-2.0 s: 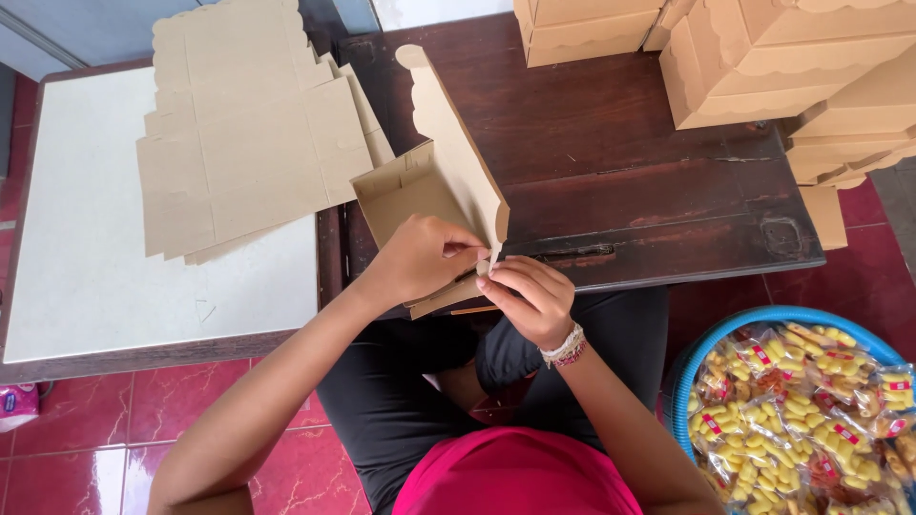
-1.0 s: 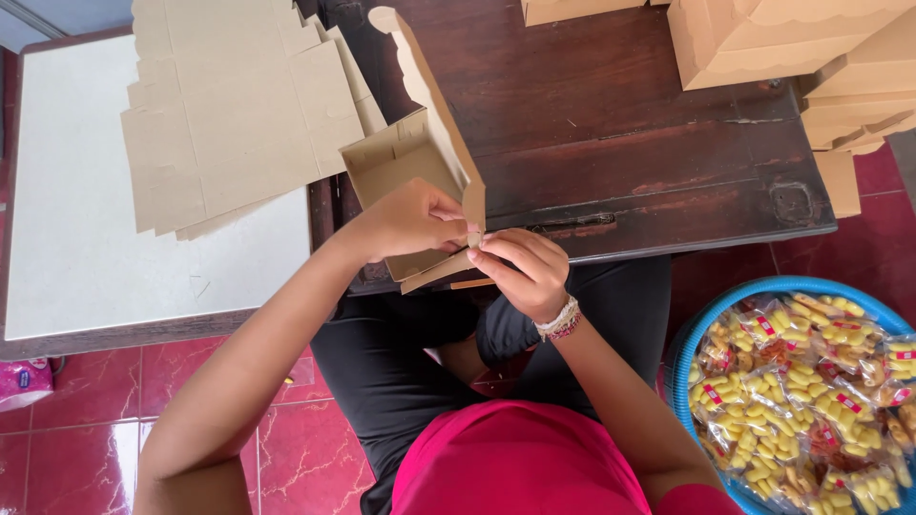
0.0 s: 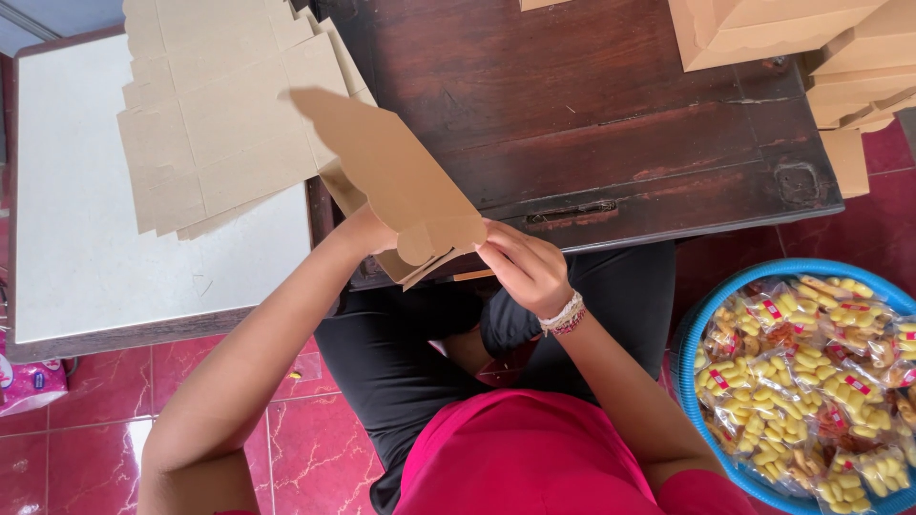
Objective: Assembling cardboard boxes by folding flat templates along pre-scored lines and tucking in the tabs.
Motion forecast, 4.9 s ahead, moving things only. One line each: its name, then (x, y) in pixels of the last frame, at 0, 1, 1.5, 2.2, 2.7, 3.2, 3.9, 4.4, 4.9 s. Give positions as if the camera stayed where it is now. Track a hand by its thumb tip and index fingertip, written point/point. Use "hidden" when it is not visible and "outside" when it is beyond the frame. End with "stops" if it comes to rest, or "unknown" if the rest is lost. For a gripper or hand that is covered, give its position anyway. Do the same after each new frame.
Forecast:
brown cardboard box with scalloped lid: (396, 186) (399, 174) (398, 171) (404, 169) (405, 170) (397, 154) (395, 176) stops
left hand: (399, 238)/(397, 235) (439, 226)/(430, 228) (448, 218)/(435, 224) (451, 228)/(482, 223) (453, 257)/(455, 240) (453, 245)/(445, 207) (424, 208)/(432, 207) (450, 219)/(448, 215) (469, 217)/(459, 210)
right hand: (485, 241)/(475, 246) (482, 228)/(468, 239) (478, 224)/(466, 243) (477, 229)/(460, 241) (470, 241)/(478, 234) (449, 214)/(471, 193) (475, 216)/(473, 210) (476, 221)/(478, 213) (482, 213)/(482, 208)

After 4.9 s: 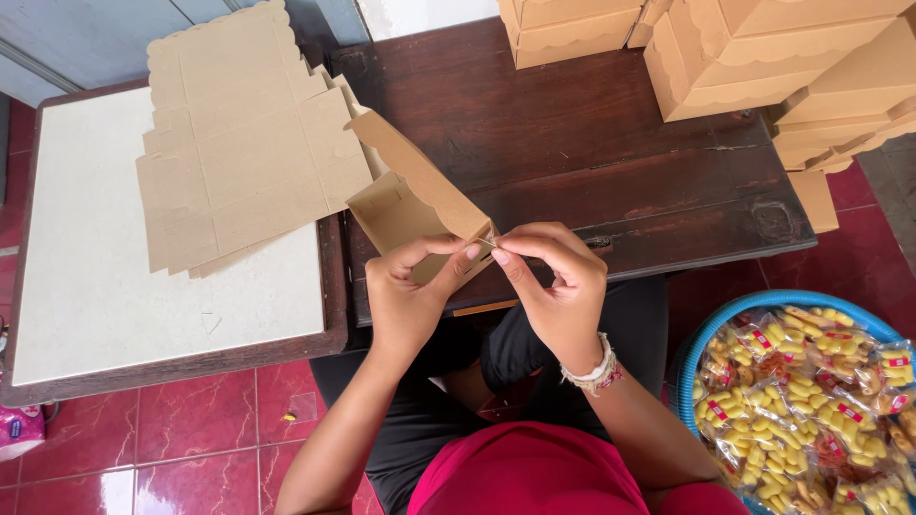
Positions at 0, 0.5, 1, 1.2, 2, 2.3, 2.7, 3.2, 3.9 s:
brown cardboard box with scalloped lid: (422, 210) (419, 212) (419, 214) (419, 214) (420, 213) (420, 215) (417, 217) (416, 219) (499, 226)
left hand: (482, 250)/(473, 244) (470, 253)/(468, 247) (469, 251)/(465, 247) (472, 253)/(468, 245) (487, 257)/(473, 244) (491, 257)/(476, 235) (472, 253)/(455, 245) (477, 257)/(465, 248) (453, 246)/(436, 235)
right hand: (496, 246)/(496, 242) (498, 247)/(495, 244) (496, 246)/(494, 245) (496, 245)/(494, 245) (490, 252)/(492, 252) (488, 254)/(487, 257) (484, 252)/(481, 249) (484, 249)/(481, 249) (583, 214)/(610, 168)

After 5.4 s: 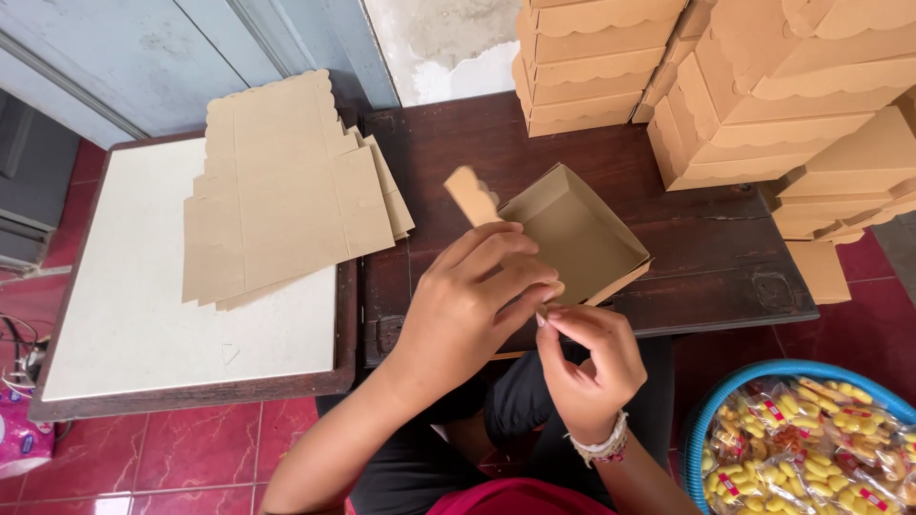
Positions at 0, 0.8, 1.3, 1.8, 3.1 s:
brown cardboard box with scalloped lid: (558, 243) (547, 249) (541, 254) (536, 245) (530, 230)
left hand: (550, 282)/(546, 278) (493, 303)/(494, 302) (493, 331)/(492, 319) (488, 328)/(491, 319) (495, 322)/(501, 303)
right hand: (547, 310)/(553, 318) (510, 317)/(498, 334) (490, 326)/(484, 341) (491, 329)/(481, 345) (498, 324)/(484, 328)

